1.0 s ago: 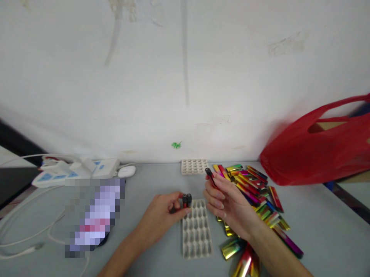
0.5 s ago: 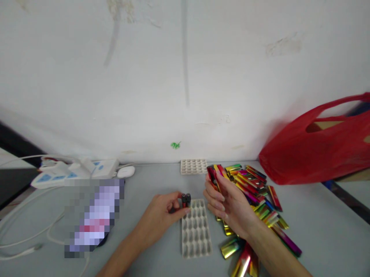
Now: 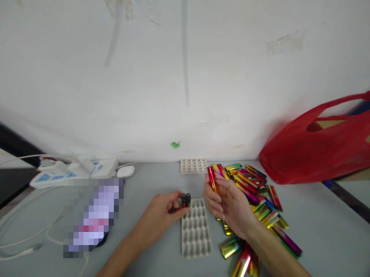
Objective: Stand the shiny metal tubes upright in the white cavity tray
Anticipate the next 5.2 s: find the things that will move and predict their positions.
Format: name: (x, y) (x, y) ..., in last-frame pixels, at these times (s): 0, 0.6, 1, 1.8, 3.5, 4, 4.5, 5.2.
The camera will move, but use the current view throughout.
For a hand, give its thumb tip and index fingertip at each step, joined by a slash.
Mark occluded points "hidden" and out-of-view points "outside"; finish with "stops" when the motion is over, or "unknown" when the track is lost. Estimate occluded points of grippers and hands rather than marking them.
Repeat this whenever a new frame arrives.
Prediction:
red and gold metal tube: (213, 182) (213, 182) (215, 183) (213, 186) hidden hidden (210, 193) (210, 195)
right hand: (214, 177)/(208, 183) (213, 178)/(207, 184) (218, 169)/(212, 189) (213, 175)/(211, 193) unknown

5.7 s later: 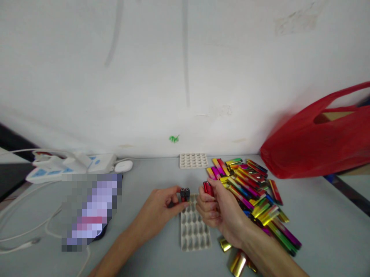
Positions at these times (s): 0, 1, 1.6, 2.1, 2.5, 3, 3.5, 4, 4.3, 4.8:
red and gold metal tube: (209, 192) (207, 186) (196, 189) (191, 193) stops
green and gold metal tube: hidden hidden hidden hidden hidden (216, 199) (215, 193) (207, 171) (210, 165) (215, 175)
right hand: (203, 181)/(213, 201) (205, 174)/(198, 182) (197, 184)/(193, 178) (194, 195)/(188, 186) (199, 195)/(190, 183) (215, 197)/(213, 197) (206, 193)/(210, 193) (215, 165)/(214, 164) (213, 171)/(210, 168) (210, 181)/(209, 178)

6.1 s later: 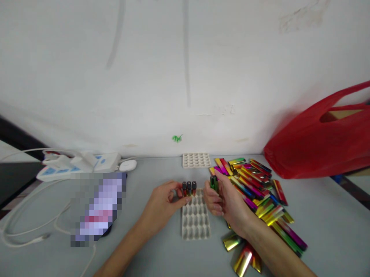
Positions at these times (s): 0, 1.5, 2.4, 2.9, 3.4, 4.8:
green and gold metal tube: (214, 185) (212, 187) (213, 189) (212, 191) (213, 184) (199, 187)
right hand: (210, 170)/(216, 196) (207, 173)/(214, 198) (208, 176)/(217, 199) (206, 181)/(214, 201) (212, 170)/(206, 187) (211, 180)/(206, 181)

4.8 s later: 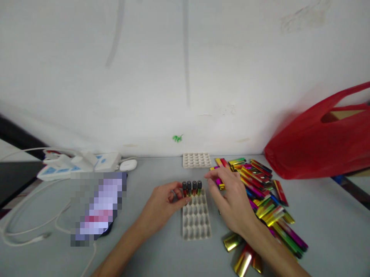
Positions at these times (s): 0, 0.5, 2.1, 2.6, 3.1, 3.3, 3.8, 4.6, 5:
magenta and gold metal tube: hidden (222, 181) (219, 181) (215, 187) (214, 189) (214, 189) (215, 189) (214, 179) (207, 184)
right hand: (212, 180)/(206, 181) (218, 176)/(220, 177) (215, 168)/(212, 180) (209, 171)/(215, 198) unknown

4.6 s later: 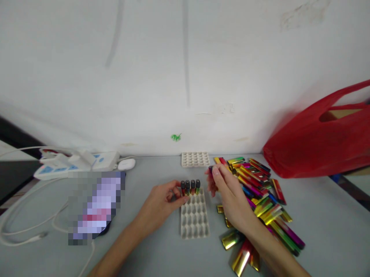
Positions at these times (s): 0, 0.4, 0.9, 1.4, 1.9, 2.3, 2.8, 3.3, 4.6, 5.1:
white cavity tray: (195, 212) (194, 212) (195, 213) (195, 212) (195, 212) (195, 212) (196, 212) (195, 212) (197, 205) (196, 205)
magenta and gold metal tube: (212, 178) (204, 184) (202, 185) (202, 185) (202, 177) stops
magenta and gold metal tube: hidden hidden hidden hidden hidden (219, 176) (211, 179) (210, 178) (213, 190) (212, 191)
left hand: (190, 196)/(180, 200) (189, 196)/(180, 201) (189, 197)/(180, 201) (189, 196)/(180, 201) (189, 197)/(180, 201) (191, 202)/(181, 202) (193, 207)/(181, 203) (192, 205)/(181, 202) (193, 199)/(188, 183) (195, 206)/(189, 182)
right hand: (212, 168)/(207, 177) (202, 176)/(202, 176) (201, 180)/(199, 177) (201, 181)/(199, 178) (207, 177)/(203, 178) (218, 176)/(216, 172) (216, 180)/(210, 177) (212, 177)/(210, 177) (209, 173)/(215, 201) (205, 177)/(215, 202)

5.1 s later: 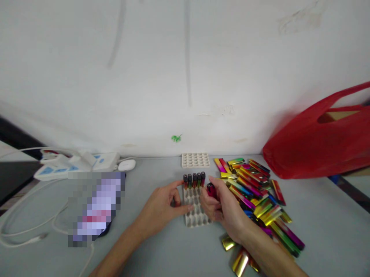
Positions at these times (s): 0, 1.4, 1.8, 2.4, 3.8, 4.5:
magenta and gold metal tube: (213, 192) (207, 196) (208, 196) (207, 196) (190, 195) (187, 190)
right hand: (205, 177)/(215, 202) (201, 181)/(210, 204) (202, 184)/(207, 203) (201, 177)/(203, 205) (190, 198)/(185, 190) (206, 184)/(200, 178)

